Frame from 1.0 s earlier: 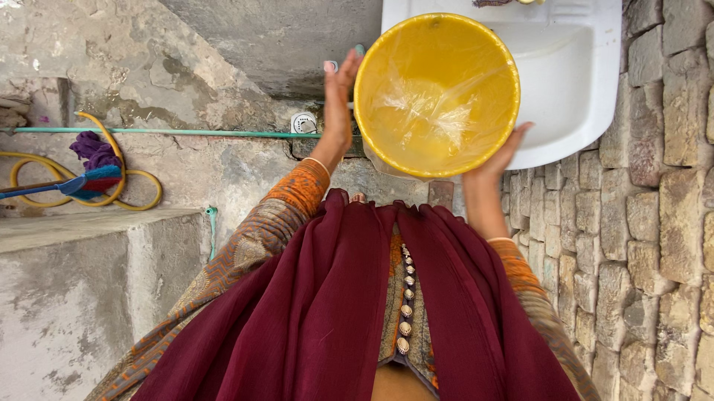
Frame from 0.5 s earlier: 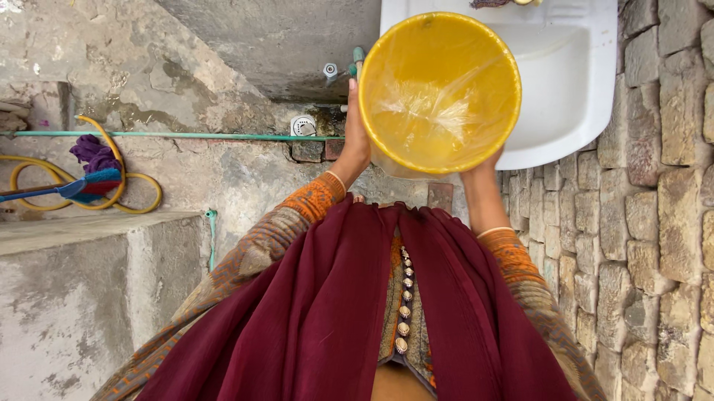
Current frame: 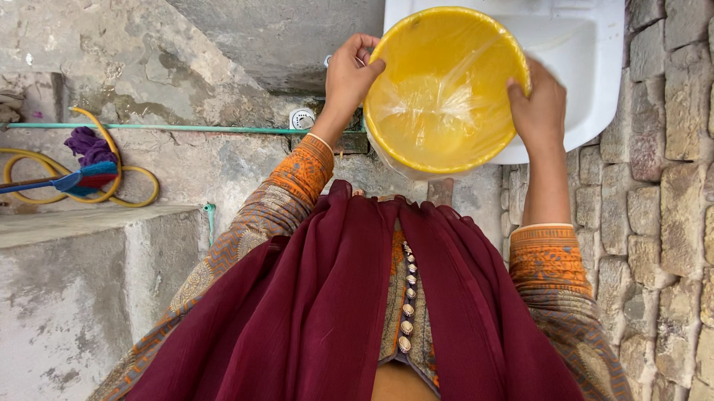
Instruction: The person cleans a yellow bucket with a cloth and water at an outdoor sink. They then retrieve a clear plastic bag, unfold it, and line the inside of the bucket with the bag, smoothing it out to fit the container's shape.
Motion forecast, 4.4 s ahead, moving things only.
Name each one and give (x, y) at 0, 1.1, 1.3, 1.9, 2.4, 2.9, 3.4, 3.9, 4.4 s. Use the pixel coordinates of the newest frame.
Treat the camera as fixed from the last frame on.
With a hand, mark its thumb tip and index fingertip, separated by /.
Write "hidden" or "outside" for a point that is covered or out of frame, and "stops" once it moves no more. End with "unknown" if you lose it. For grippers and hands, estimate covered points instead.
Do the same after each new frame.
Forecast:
yellow plastic bucket: (445, 90) (447, 80) (447, 80) (447, 80) (447, 80) (447, 80) (447, 80) (437, 83) (413, 68)
clear plastic bag: (437, 104) (445, 99) (438, 101) (438, 90) (435, 91) (440, 86) (436, 91) (434, 91) (406, 77)
left hand: (383, 63)/(380, 49) (397, 135)/(427, 99) (385, 115)/(406, 90) (418, 141)/(421, 107) (407, 147)/(405, 128) (394, 117)/(411, 96) (377, 116)/(397, 89) (376, 88)/(354, 83) (354, 73)/(338, 80)
right hand: (518, 80)/(531, 48) (422, 151)/(429, 85) (415, 148)/(429, 88) (430, 109)/(427, 81) (452, 145)/(429, 75) (457, 142)/(432, 87) (450, 151)/(436, 90) (500, 61)/(518, 29) (478, 70)/(507, 20)

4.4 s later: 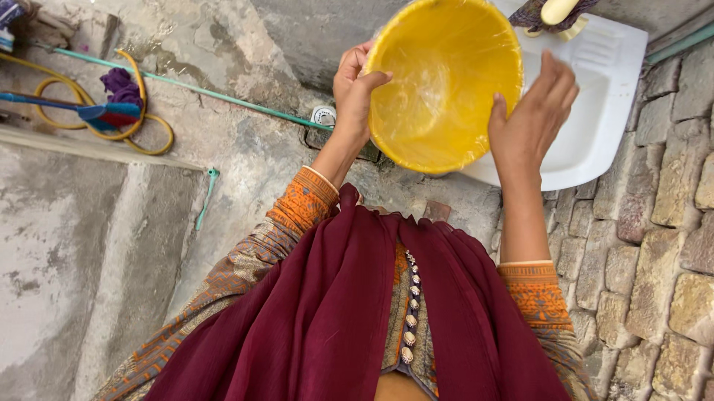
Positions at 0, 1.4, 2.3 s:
yellow plastic bucket: (444, 84) (437, 86) (410, 70)
clear plastic bag: (435, 91) (433, 86) (401, 86)
left hand: (386, 75)/(369, 78) (363, 81)/(347, 93) (339, 70)/(323, 82)
right hand: (505, 101)/(545, 59) (382, 113)/(374, 106) (395, 70)/(384, 32)

